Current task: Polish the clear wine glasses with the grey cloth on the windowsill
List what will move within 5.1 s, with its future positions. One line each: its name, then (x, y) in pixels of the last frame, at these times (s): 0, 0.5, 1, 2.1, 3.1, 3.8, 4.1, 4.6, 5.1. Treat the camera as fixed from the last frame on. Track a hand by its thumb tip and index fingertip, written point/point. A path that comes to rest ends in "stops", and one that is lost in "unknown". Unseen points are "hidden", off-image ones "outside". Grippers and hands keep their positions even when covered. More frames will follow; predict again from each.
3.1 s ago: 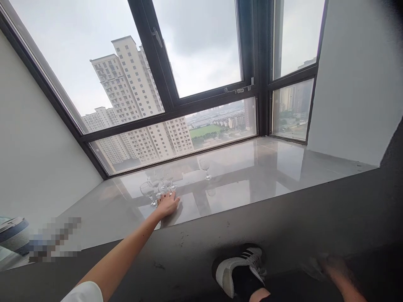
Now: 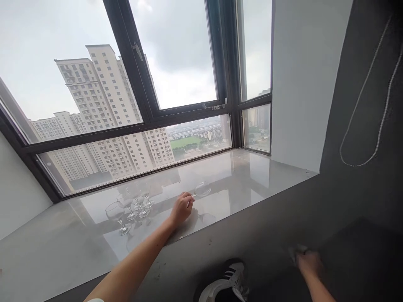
grey cloth: hidden (279, 191) (207, 182) (196, 201) (211, 192) (220, 193) (213, 191) (213, 195) (211, 199)
clear wine glass: (201, 192) (186, 188) (196, 191) hidden (197, 189) (196, 177) stops
clear wine glass: (117, 215) (117, 215) (117, 215) (117, 215) (117, 215) (117, 215) (117, 215) (115, 214) (150, 215)
left hand: (192, 199)/(196, 203) (184, 195)/(181, 199) (190, 197)/(192, 198) (192, 202)/(194, 202) (201, 187)/(196, 196) unknown

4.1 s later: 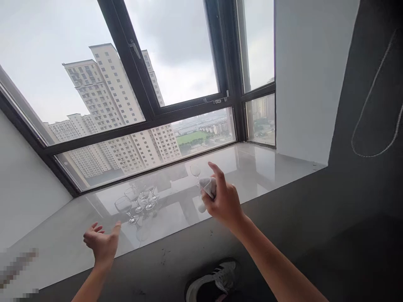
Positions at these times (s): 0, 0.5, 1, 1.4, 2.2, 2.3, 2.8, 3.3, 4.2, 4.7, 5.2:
grey cloth: (207, 187) (209, 191) (209, 194) (213, 186) (216, 186) (214, 186) (213, 184) (202, 189) (224, 191) (224, 194) (224, 196)
clear wine glass: (125, 207) (123, 208) (154, 209) (193, 189) (197, 193) (199, 193) (199, 191) (198, 195) (201, 193) stops
left hand: (121, 222)/(100, 224) (136, 213)/(132, 213) (163, 214)/(163, 215) (193, 194)/(196, 192) (197, 195)/(198, 199) (198, 196)/(198, 199) (197, 195)/(198, 197) (199, 199)/(198, 203) (198, 196)/(200, 197) (198, 195)/(199, 197) (195, 194)/(195, 190)
right hand: (206, 191)/(209, 165) (210, 189)/(212, 166) (212, 190)/(218, 170) (217, 188)/(224, 169) (218, 186)/(226, 166) (219, 187)/(225, 166) (218, 186)/(222, 166) (208, 191)/(213, 171) (229, 191)/(230, 178) (230, 195)/(231, 183) (230, 196)/(230, 184)

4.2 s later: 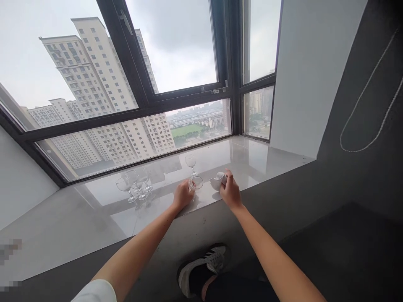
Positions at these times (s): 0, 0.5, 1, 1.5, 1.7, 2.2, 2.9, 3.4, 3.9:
clear wine glass: (196, 183) (198, 185) (196, 185) (194, 186) (193, 180) (193, 180) (192, 181) (186, 177) (189, 179)
left hand: (193, 186)/(194, 187) (193, 185)/(193, 187) (190, 184)/(190, 180) (189, 183)/(189, 179) (190, 184)/(190, 180) (191, 184)/(191, 183) (193, 183)/(192, 183) (190, 182)/(190, 181) (187, 186)/(190, 180)

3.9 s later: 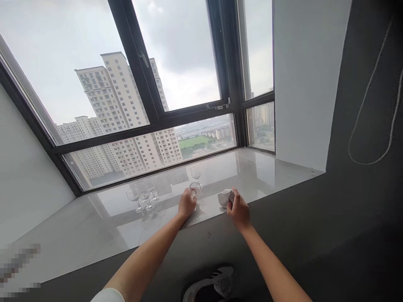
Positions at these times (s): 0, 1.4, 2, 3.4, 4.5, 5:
clear wine glass: (195, 190) (197, 189) (198, 186) (199, 182) stops
clear wine glass: hidden (144, 200) (144, 200) (144, 198) (198, 195) (200, 203)
left hand: (193, 197)/(195, 192) (198, 195)/(195, 200) (201, 198)/(203, 199) (154, 196)/(154, 200) (202, 194)/(201, 196) (200, 195)/(201, 197)

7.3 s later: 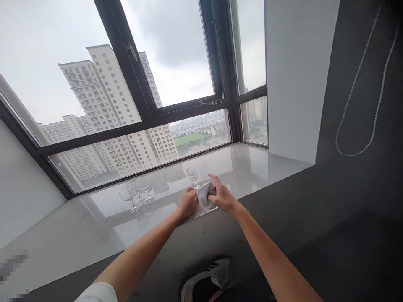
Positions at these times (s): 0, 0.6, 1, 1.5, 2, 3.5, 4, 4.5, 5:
grey cloth: (206, 195) (206, 191) (219, 185) (227, 191) stops
left hand: (200, 196)/(203, 199) (198, 196)/(200, 198) (197, 193)/(198, 196) (196, 192)/(195, 198) (197, 194)/(193, 202) (199, 197)/(197, 198) (198, 195)/(194, 196) (170, 191)/(172, 195) (135, 200)/(122, 203)
right hand: (210, 195)/(208, 174) (211, 192)/(210, 172) (224, 185)/(228, 169) (231, 191)/(234, 179) (230, 193)/(233, 180) stops

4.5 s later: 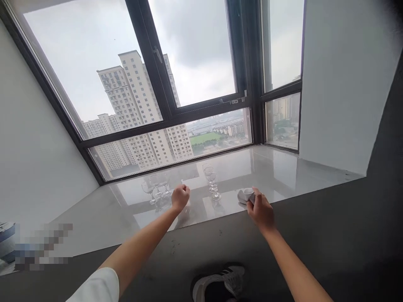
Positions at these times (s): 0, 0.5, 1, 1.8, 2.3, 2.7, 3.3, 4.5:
grey cloth: (246, 196) (247, 198) (245, 197) (245, 197) (245, 197) (246, 198) (244, 188) (216, 194)
clear wine glass: (148, 190) (148, 191) (166, 197) (202, 197) (201, 198) (201, 196) (201, 192) (205, 198)
left hand: (187, 188)/(188, 193) (155, 194)/(144, 195) (171, 195)/(171, 200) (196, 197)/(196, 199) (197, 197)/(197, 198) (198, 196)/(197, 197) (198, 196)/(197, 200) (203, 201)/(201, 204)
right hand: (251, 200)/(252, 188) (250, 200)/(252, 188) (250, 200)/(252, 187) (250, 200)/(252, 187) (249, 200)/(251, 188) (250, 200)/(252, 187) (247, 189)/(257, 177) (218, 195)/(222, 180)

